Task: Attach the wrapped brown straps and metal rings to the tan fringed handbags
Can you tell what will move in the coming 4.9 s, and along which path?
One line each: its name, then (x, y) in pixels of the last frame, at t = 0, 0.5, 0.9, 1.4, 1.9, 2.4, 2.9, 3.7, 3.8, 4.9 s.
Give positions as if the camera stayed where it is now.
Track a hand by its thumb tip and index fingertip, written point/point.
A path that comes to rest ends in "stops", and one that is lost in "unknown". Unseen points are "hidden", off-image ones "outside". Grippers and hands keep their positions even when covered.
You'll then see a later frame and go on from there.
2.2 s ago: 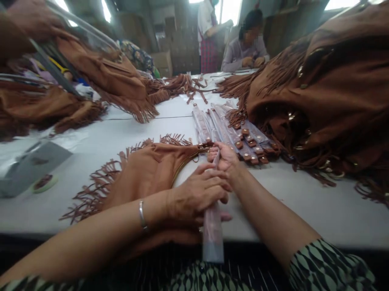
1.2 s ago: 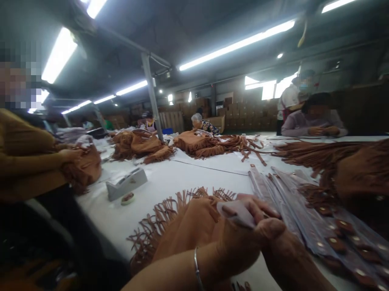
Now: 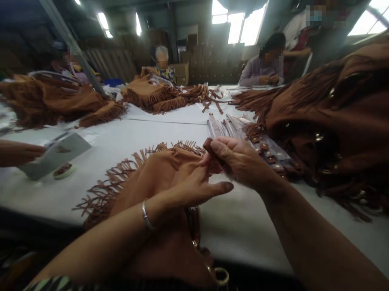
tan fringed handbag: (159, 186) (159, 186) (155, 182) (150, 187) (166, 183) (163, 174) stops
plastic-wrapped brown strap: (222, 162) (257, 195) (258, 189) (245, 195) (252, 177) (249, 179) (244, 176) (230, 174) (229, 173) (225, 176)
right hand: (208, 146)/(206, 159) (209, 193)/(216, 203) (221, 187)/(221, 197) (204, 220)/(215, 221) (226, 192)/(230, 193) (217, 208)/(228, 198) (218, 202)/(227, 202) (214, 180)/(214, 189) (213, 183)/(215, 195) (215, 181)/(213, 194)

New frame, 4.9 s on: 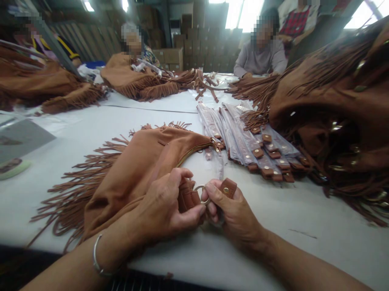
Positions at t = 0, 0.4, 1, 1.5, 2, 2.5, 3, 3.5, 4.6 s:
tan fringed handbag: (135, 174) (136, 176) (137, 182) (140, 183) (136, 185) (132, 184) (133, 185) (129, 185) (129, 182)
plastic-wrapped brown strap: (221, 174) (225, 178) (231, 185) (236, 176) (241, 172) (241, 181) (244, 182) (254, 177) (234, 182)
left hand: (200, 205)/(195, 176) (199, 215)/(199, 179) (195, 222)/(197, 192) (204, 214)/(210, 191) (214, 210)/(212, 194) (203, 242)/(210, 225) (204, 255)/(211, 247) (198, 217)/(199, 194) (197, 220)/(199, 205)
right hand: (207, 181)/(204, 199) (207, 191)/(207, 208) (206, 196)/(205, 214) (211, 183)/(214, 204) (210, 190)/(223, 196) (203, 202)/(203, 203) (220, 239)/(205, 229) (220, 213)/(224, 210) (210, 232)/(217, 226)

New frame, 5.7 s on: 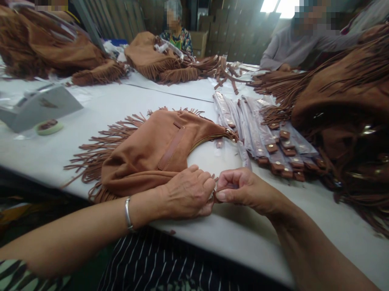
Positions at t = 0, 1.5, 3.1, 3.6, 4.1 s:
tan fringed handbag: (149, 151) (154, 149) hidden hidden (151, 57)
plastic-wrapped brown strap: (246, 160) (260, 164) (260, 178) (223, 112) (194, 61)
left hand: (209, 196)/(207, 191) (212, 205)/(208, 189) unknown
right hand: (216, 195)/(223, 192) (220, 191)/(224, 188) (253, 161)/(240, 162) (226, 173)/(224, 177) (227, 176)/(223, 178)

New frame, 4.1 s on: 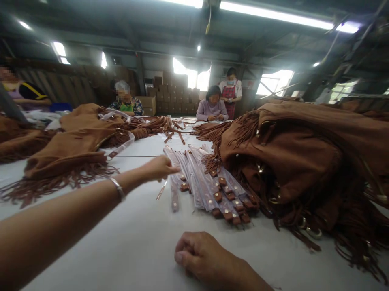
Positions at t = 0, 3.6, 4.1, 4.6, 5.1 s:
tan fringed handbag: (316, 121) (100, 236) (89, 236) stops
plastic-wrapped brown strap: hidden (213, 235) (196, 237) (194, 219) (202, 219)
right hand: (180, 257)/(178, 261) (209, 230)/(200, 239) (194, 244)/(190, 255) (188, 226)/(192, 235) (189, 199)/(184, 208)

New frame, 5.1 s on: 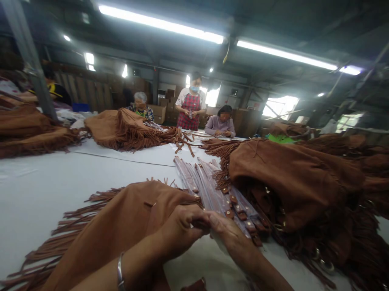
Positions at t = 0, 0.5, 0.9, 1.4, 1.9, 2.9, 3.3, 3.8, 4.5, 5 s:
tan fringed handbag: (119, 234) (119, 234) (127, 249) (140, 222) (149, 219) (94, 278) (90, 279) (88, 282) (94, 276) (96, 273)
plastic-wrapped brown strap: (224, 236) (251, 235) (273, 289) (200, 241) (198, 241) (245, 262) (239, 269) (249, 272) (251, 282) (246, 276)
left hand: (210, 229)/(214, 229) (206, 227)/(208, 222) (191, 193)/(187, 190) (201, 198)/(194, 202) (198, 218)/(192, 210) (203, 245)/(198, 233) (200, 244)/(194, 244) (201, 258)/(198, 247) (202, 250)/(197, 240) (203, 247)/(201, 232)
right hand: (213, 214)/(202, 223) (209, 227)/(221, 233) (192, 240)/(201, 253) (199, 235)/(203, 251) (201, 241)/(202, 250) (216, 221)/(217, 235) (210, 224)/(212, 232) (202, 242)/(205, 255) (206, 229)/(207, 240) (206, 228)/(206, 241)

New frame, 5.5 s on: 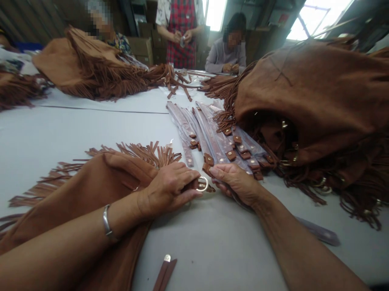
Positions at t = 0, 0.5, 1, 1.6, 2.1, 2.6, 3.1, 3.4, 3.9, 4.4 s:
tan fringed handbag: (88, 214) (92, 220) (88, 223) (87, 226) (88, 223) (87, 229) (81, 233) (82, 228) (85, 227) (100, 207)
plastic-wrapped brown strap: (267, 206) (262, 202) (261, 201) (257, 196) (255, 203) (253, 201) (251, 205) (260, 217) (265, 214) (256, 216)
left hand: (202, 193)/(199, 183) (201, 198)/(200, 189) (201, 208)/(207, 194) (202, 209)/(203, 195) (203, 218)/(203, 198) (202, 212)/(196, 195) (203, 217)/(196, 200) (197, 190)/(190, 179) (200, 198)/(197, 185) (198, 187)/(200, 176)
right hand: (209, 168)/(215, 181) (209, 174)/(213, 186) (211, 182)/(216, 193) (215, 195)/(223, 205) (213, 201)/(213, 210) (209, 198)/(211, 209) (210, 206)/(211, 219) (198, 185)/(198, 195) (204, 188)/(209, 202) (234, 180)/(227, 183)

